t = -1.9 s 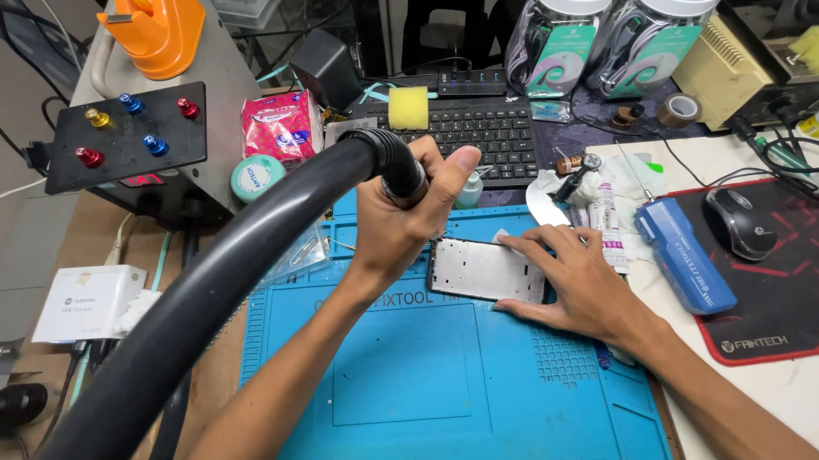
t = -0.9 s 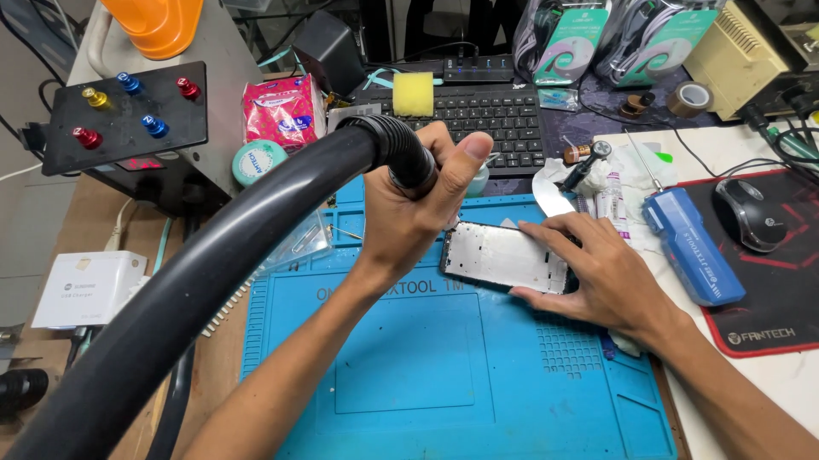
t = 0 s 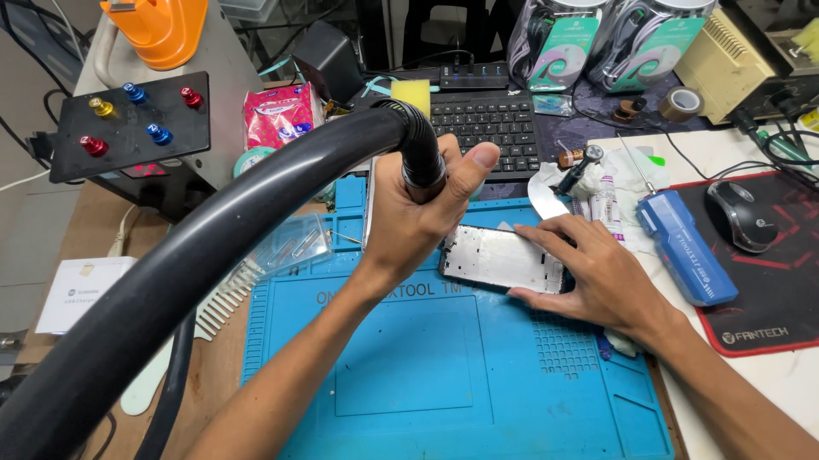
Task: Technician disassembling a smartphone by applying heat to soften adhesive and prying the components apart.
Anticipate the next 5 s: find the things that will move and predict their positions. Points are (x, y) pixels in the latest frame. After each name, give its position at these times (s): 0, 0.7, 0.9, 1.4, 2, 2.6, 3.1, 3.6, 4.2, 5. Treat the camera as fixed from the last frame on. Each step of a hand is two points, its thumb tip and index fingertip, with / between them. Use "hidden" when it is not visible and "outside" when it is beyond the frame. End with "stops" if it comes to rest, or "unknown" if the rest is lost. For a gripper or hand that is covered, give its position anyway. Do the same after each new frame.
hot air gun with black hose: (425, 178) (426, 177) (425, 178) (418, 174) (415, 174) (413, 174) (411, 174) (411, 174) (415, 176) (409, 172)
left hand: (492, 149)/(453, 206) (490, 152)/(455, 207) (489, 150)/(454, 207) (485, 147)/(454, 204) (484, 146)/(453, 202) (480, 144)/(453, 200) stops

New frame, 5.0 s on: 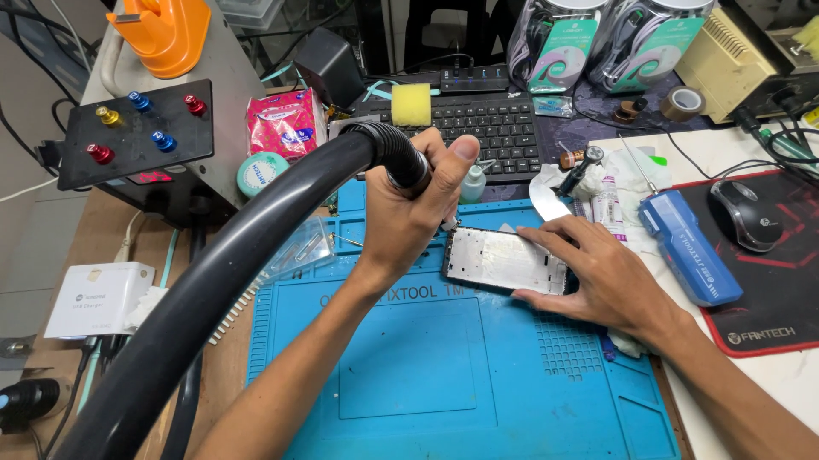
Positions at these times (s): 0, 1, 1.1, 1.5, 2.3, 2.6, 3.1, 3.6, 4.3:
hot air gun with black hose: (409, 175) (415, 177) (415, 177) (417, 176) (424, 178) (426, 180) (428, 181) (424, 181) (419, 178)
left hand: (473, 145)/(452, 199) (480, 145)/(454, 201) (480, 146)/(454, 202) (482, 148)/(453, 202) (487, 152)/(456, 209) (489, 154)/(456, 209) (492, 157)/(458, 213) (490, 155)/(456, 211) (486, 150)/(452, 206)

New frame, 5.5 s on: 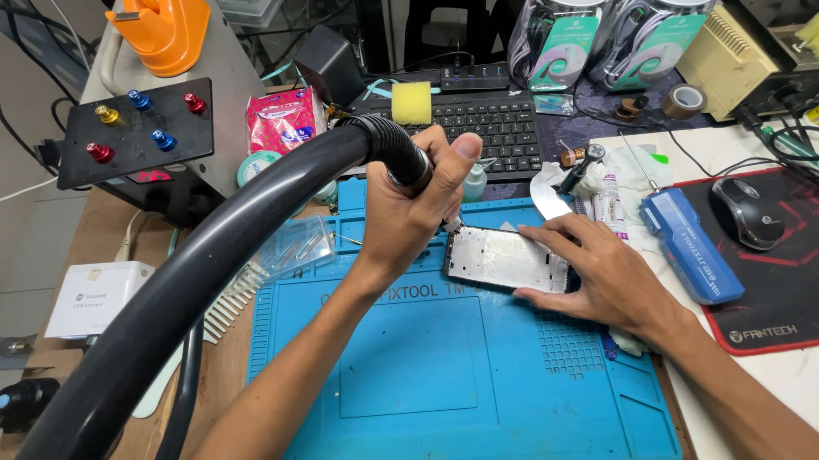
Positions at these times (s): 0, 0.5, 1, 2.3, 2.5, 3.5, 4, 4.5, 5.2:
hot air gun with black hose: (411, 172) (411, 171) (413, 172) (415, 173) (415, 174) (423, 176) (427, 178) (432, 179) (422, 174)
left hand: (476, 142)/(453, 194) (476, 140)/(453, 194) (477, 141)/(456, 194) (479, 144)/(455, 196) (479, 144)/(455, 198) (490, 150)/(456, 206) (493, 154)/(460, 208) (498, 158)/(459, 211) (490, 148)/(455, 203)

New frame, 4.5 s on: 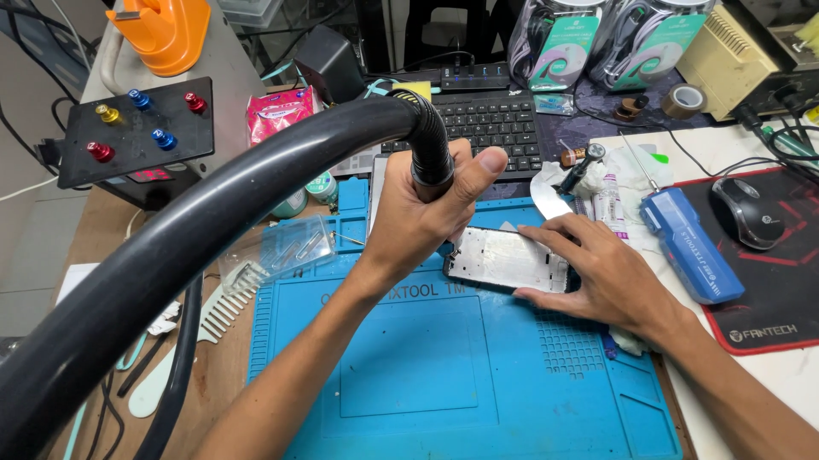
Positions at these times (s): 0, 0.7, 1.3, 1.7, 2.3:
hot air gun with black hose: (433, 179) (422, 173) (412, 170) stops
left hand: (498, 158)/(459, 211) (491, 148)/(455, 202) (477, 139)/(452, 191) stops

